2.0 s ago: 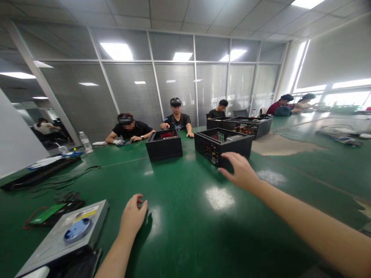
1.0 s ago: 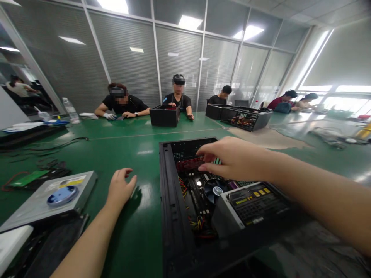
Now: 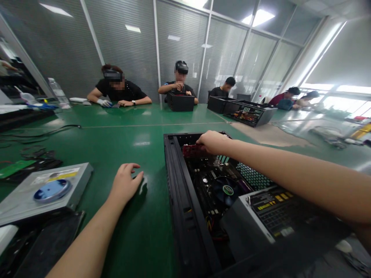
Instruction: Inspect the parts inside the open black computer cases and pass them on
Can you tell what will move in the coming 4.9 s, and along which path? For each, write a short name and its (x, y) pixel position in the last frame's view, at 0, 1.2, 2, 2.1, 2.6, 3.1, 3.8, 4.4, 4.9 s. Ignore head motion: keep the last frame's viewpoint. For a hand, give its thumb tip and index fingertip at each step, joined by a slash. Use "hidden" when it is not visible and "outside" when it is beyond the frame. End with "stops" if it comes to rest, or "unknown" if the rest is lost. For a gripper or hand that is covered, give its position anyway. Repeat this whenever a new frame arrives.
open black computer case: (238, 205) hidden (180, 101) stops
open black computer case: (181, 102) (181, 102) (181, 102) (181, 102) (181, 102) (181, 102) (216, 134) (224, 206) (224, 206)
left hand: (143, 171)/(140, 168) (131, 170)/(130, 166) (130, 171)/(130, 167) (130, 171)/(130, 167) (139, 170)/(138, 166) (146, 172)/(145, 169) (143, 169)/(142, 166) (130, 163)/(138, 156) (141, 163)/(146, 161)

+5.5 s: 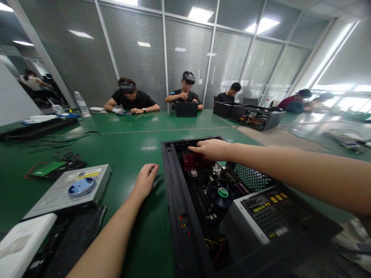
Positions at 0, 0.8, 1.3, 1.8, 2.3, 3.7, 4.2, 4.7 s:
open black computer case: (186, 109) (186, 109) (186, 109) (186, 109) (186, 109) (236, 131) (235, 158) (236, 207)
open black computer case: (232, 207) (199, 151) (178, 114) stops
left hand: (158, 166)/(160, 168) (152, 165)/(154, 165) (139, 164)/(138, 163) (150, 165)/(149, 163) (152, 166)/(151, 164) (159, 169)/(158, 169) (150, 164)/(150, 163) (148, 164)/(148, 164)

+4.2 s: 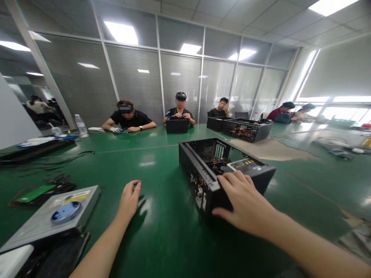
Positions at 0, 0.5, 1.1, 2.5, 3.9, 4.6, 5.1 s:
open black computer case: (220, 174) (223, 225) (223, 225) (215, 223) (179, 127) stops
open black computer case: (177, 125) (177, 125) (177, 125) (177, 125) (213, 147) (222, 153) (207, 213)
left hand: (140, 183)/(141, 182) (139, 183)/(139, 183) (147, 186)/(146, 185) (134, 189)/(133, 183) (136, 189)/(134, 183) (138, 189)/(137, 179) (139, 187)/(133, 176)
right hand: (217, 208)/(218, 180) (197, 194)/(195, 179) (196, 172)/(191, 170) (225, 273)/(207, 253) (207, 143)/(211, 140) (217, 173)/(222, 164) (214, 243)/(206, 216)

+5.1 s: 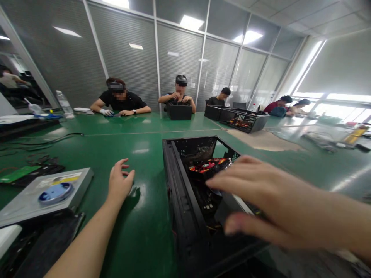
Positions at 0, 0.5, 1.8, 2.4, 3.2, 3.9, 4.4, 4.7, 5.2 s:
open black computer case: (180, 111) (180, 111) (180, 111) (180, 111) (180, 111) (180, 111) (209, 129) (207, 128) (211, 144)
open black computer case: (212, 193) (212, 193) (217, 191) (164, 117) stops
left hand: (134, 170)/(127, 159) (139, 171)/(131, 160) (138, 172)/(135, 163) (139, 175)/(139, 166) (147, 176)/(148, 169) (149, 176)/(149, 171) (149, 178)/(151, 174) (150, 178)/(153, 174) (149, 177)/(150, 170)
right hand: (220, 221)/(210, 196) (210, 166)/(202, 158) (221, 232)/(224, 233) (155, 165)/(154, 147) (201, 174)/(203, 155) (212, 159)/(214, 148) (201, 131)/(206, 124) (202, 130)/(207, 124) (191, 147)/(194, 143)

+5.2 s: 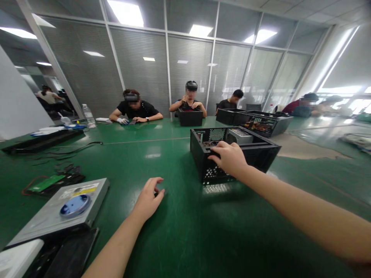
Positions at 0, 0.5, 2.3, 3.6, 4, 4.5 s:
open black computer case: (232, 154) (244, 187) (236, 237) hidden (193, 117) (193, 117)
open black computer case: (190, 117) (190, 117) (190, 117) (190, 117) (190, 117) (209, 135)
left hand: (163, 189)/(164, 181) (205, 231)/(187, 178) (160, 183)/(159, 173) (124, 180)/(126, 179) (137, 178)/(137, 176) (145, 177)/(145, 176)
right hand: (208, 157)/(210, 152) (282, 138)/(269, 157) (214, 168)/(210, 168) unknown

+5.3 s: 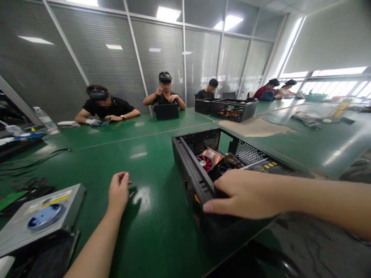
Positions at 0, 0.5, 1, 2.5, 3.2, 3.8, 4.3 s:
open black computer case: (232, 178) (222, 201) (222, 201) (215, 194) (142, 122) stops
left hand: (128, 174)/(128, 174) (131, 175)/(131, 175) (134, 176)/(132, 176) (131, 177)/(130, 177) (131, 179)/(130, 176) (133, 180)/(132, 178) (139, 184)/(138, 182)
right hand: (206, 209)/(226, 205) (200, 195)/(181, 172) (198, 157)/(192, 150) (243, 243)/(249, 245) (154, 181)/(152, 169) (197, 169)/(195, 166) (208, 156)/(206, 149)

